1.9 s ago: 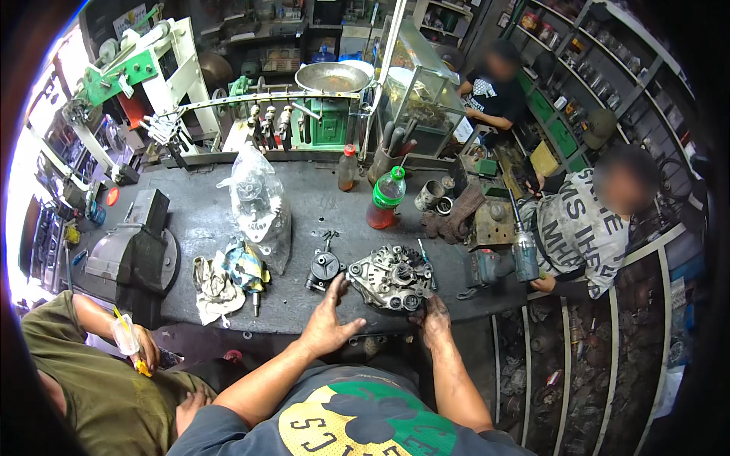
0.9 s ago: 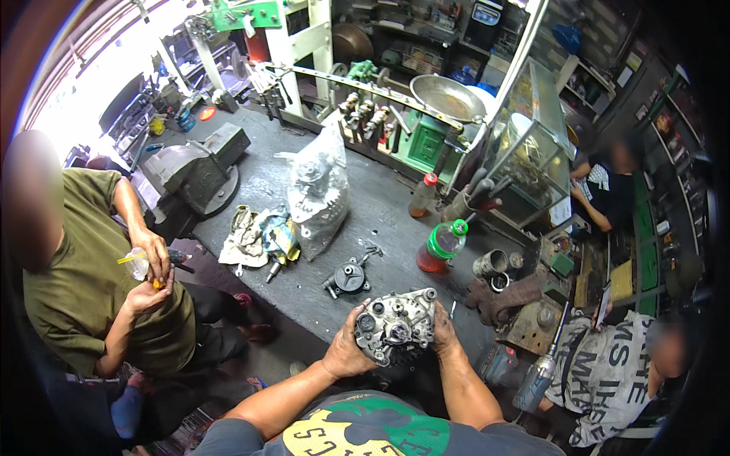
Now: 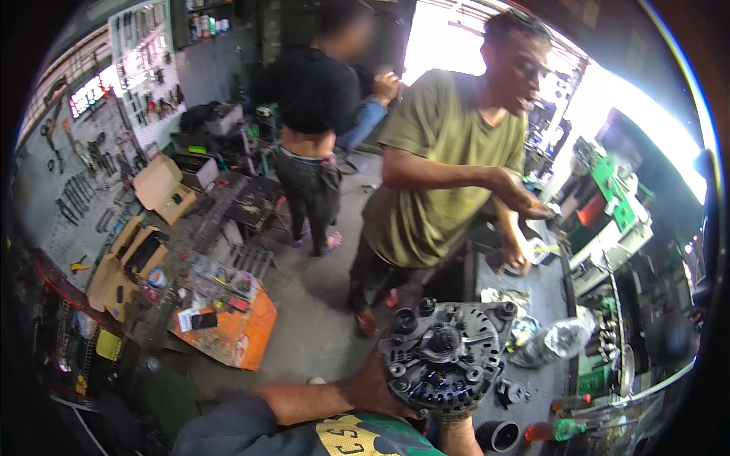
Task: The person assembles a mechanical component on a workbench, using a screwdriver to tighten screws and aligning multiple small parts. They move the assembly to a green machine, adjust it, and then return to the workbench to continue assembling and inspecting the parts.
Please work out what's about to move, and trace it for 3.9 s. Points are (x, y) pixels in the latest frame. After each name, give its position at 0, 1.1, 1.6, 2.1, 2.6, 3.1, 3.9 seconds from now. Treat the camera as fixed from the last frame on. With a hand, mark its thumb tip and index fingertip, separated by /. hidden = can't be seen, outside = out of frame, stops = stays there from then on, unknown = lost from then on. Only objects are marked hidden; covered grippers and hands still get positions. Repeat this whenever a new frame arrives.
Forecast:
silver car alternator: (445, 356) (272, 126) (321, 87) (382, 97) (359, 71) (324, 65) (305, 57)
left hand: (420, 417)/(430, 339) (279, 183)/(283, 163) (312, 126)/(301, 96) (379, 122)/(376, 103) (364, 90)/(346, 75) (332, 84)/(318, 70) (294, 65)/(284, 59)
right hand: (472, 384)/(449, 339) (316, 153)/(294, 151) (351, 127)/(340, 125) (400, 126)/(392, 124) (372, 97)/(362, 98) (335, 80)/(326, 82) (315, 67)/(307, 67)

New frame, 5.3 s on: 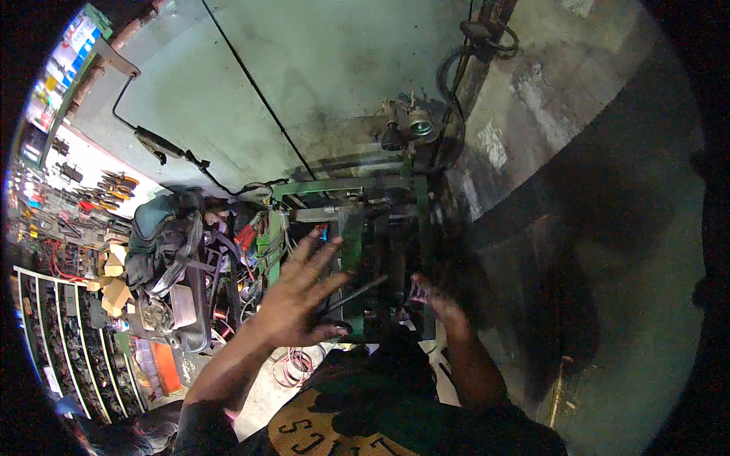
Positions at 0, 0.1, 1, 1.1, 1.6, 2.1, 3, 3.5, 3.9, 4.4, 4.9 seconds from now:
silver car alternator: (382, 285) (384, 290) (383, 283) (381, 281) (370, 273) stops
green clamp bracket with T-handle screw: (352, 268) (350, 266) (352, 270) (350, 266) (342, 261) (340, 262) (396, 240) (377, 240) (382, 249) (346, 256) (335, 266)
left hand: (341, 330)/(346, 269) (362, 341)/(358, 277) (357, 306)/(355, 267) (333, 298)/(345, 275) (328, 343)/(325, 301) (390, 353)/(389, 319) (424, 306)/(417, 300) (400, 304)/(387, 300) (398, 304)/(387, 304) (354, 317)/(366, 294) (305, 248)/(335, 238)
right hand: (414, 276)/(411, 271) (414, 266)/(410, 263) (412, 259)/(405, 261) (429, 259)/(413, 259) (413, 291)/(405, 289) (358, 261)/(367, 262) (383, 186)/(397, 188) (350, 192)/(363, 191) (368, 185)/(369, 184) (432, 269)/(438, 257) (403, 356)/(407, 356)

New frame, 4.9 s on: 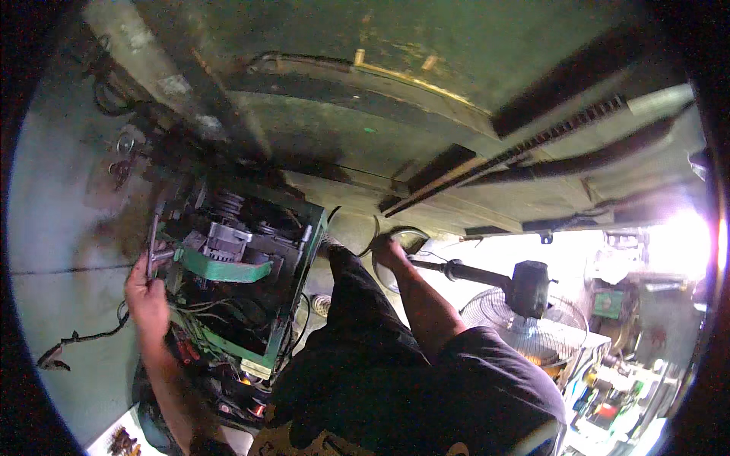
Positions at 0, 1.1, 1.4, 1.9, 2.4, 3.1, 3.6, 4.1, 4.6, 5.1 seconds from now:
green clamp bracket with T-handle screw: (200, 264) (169, 235) (170, 241) (170, 235) (212, 262) (215, 251) (222, 245) (219, 253) (194, 251) (185, 247)
left hand: (159, 278)/(160, 247) (194, 247)/(182, 251) (193, 249)/(185, 257) (196, 248)/(172, 242) (191, 240)/(171, 236) (196, 229)/(173, 226) (201, 222)/(185, 232) (199, 231)/(183, 234) (218, 251)/(198, 243) (186, 270)/(167, 213)
right hand: (372, 253)/(374, 249) (252, 229)/(255, 226) (262, 241)/(265, 239) (270, 241)/(272, 236) (289, 204)/(284, 194) (243, 181)/(241, 174) (256, 182)/(245, 171) (287, 204)/(284, 191) (230, 177)/(234, 168) (221, 182)/(225, 180)

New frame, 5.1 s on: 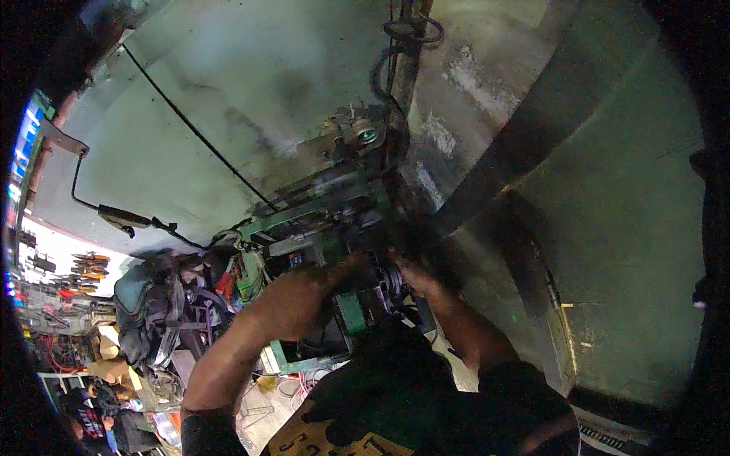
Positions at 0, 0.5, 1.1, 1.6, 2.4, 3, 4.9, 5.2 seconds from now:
green clamp bracket with T-handle screw: (344, 294) (339, 286) (325, 280) (324, 284) (318, 270) (323, 282) (335, 275) (336, 277)
copper-jawed cable clamp: (123, 218) (123, 218) (123, 218) (123, 218) (123, 218) (123, 218) (309, 308) (310, 302)
left hand: (326, 307)/(353, 255) (334, 316)/(341, 277) (343, 310)/(333, 284) (351, 311)/(332, 293) (371, 326)/(345, 303) (377, 323)/(348, 297) (310, 322)/(311, 310) (306, 318)/(310, 310)
right hand: (390, 244)/(387, 236) (394, 233)/(391, 228) (389, 233)/(385, 230) (372, 216)/(369, 218) (311, 219)/(319, 218) (309, 235)/(319, 217) (333, 267)/(334, 243) (332, 267)/(328, 242)

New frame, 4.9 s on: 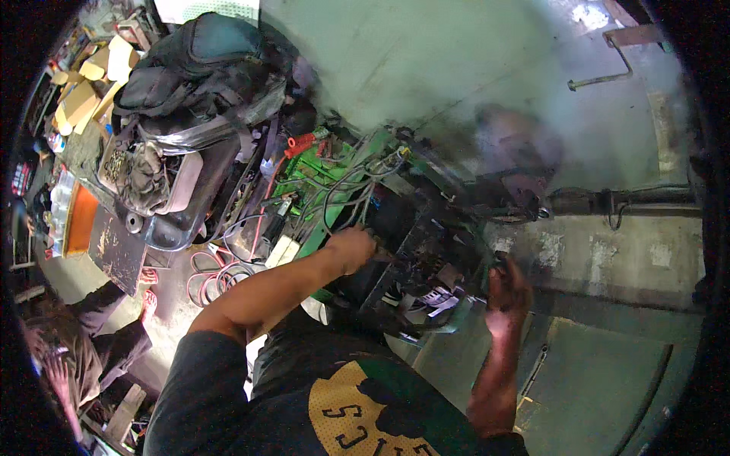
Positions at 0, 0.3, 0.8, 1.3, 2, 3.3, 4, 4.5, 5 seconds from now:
black test lead clamp: (281, 214) (281, 214) (281, 214) hidden hidden hidden (297, 198) (230, 239) (362, 248)
left hand: (356, 257)/(364, 248) (357, 251)/(364, 247) (355, 256)/(367, 248) (366, 268)/(384, 241) (258, 290)/(254, 283) (293, 175)/(300, 164) (310, 213)/(304, 197) (233, 257)/(239, 227) (381, 247)/(391, 224)

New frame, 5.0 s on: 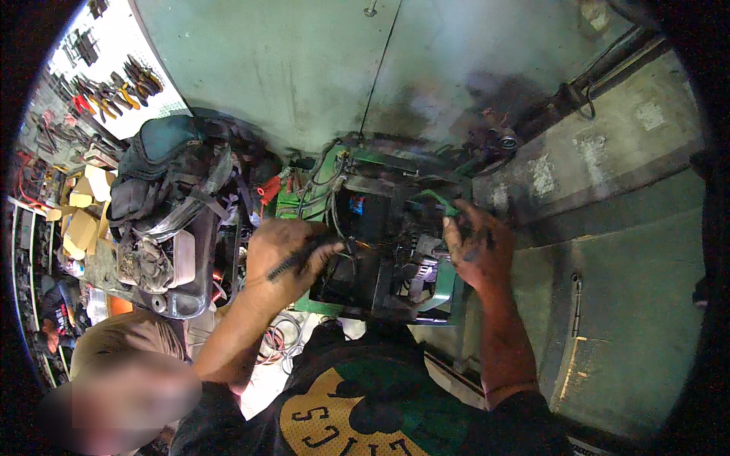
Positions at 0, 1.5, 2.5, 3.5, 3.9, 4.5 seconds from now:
green clamp bracket with T-handle screw: (448, 245) (457, 236) stops
black test lead clamp: (301, 258) (377, 269) (380, 260) stops
left hand: (327, 250)/(325, 227) (383, 280)/(381, 270) (386, 280)/(388, 265) (390, 278)/(392, 266) (385, 280)/(385, 267) (390, 281)/(392, 267)
right hand: (446, 224)/(458, 204) (465, 221)/(471, 210) stops

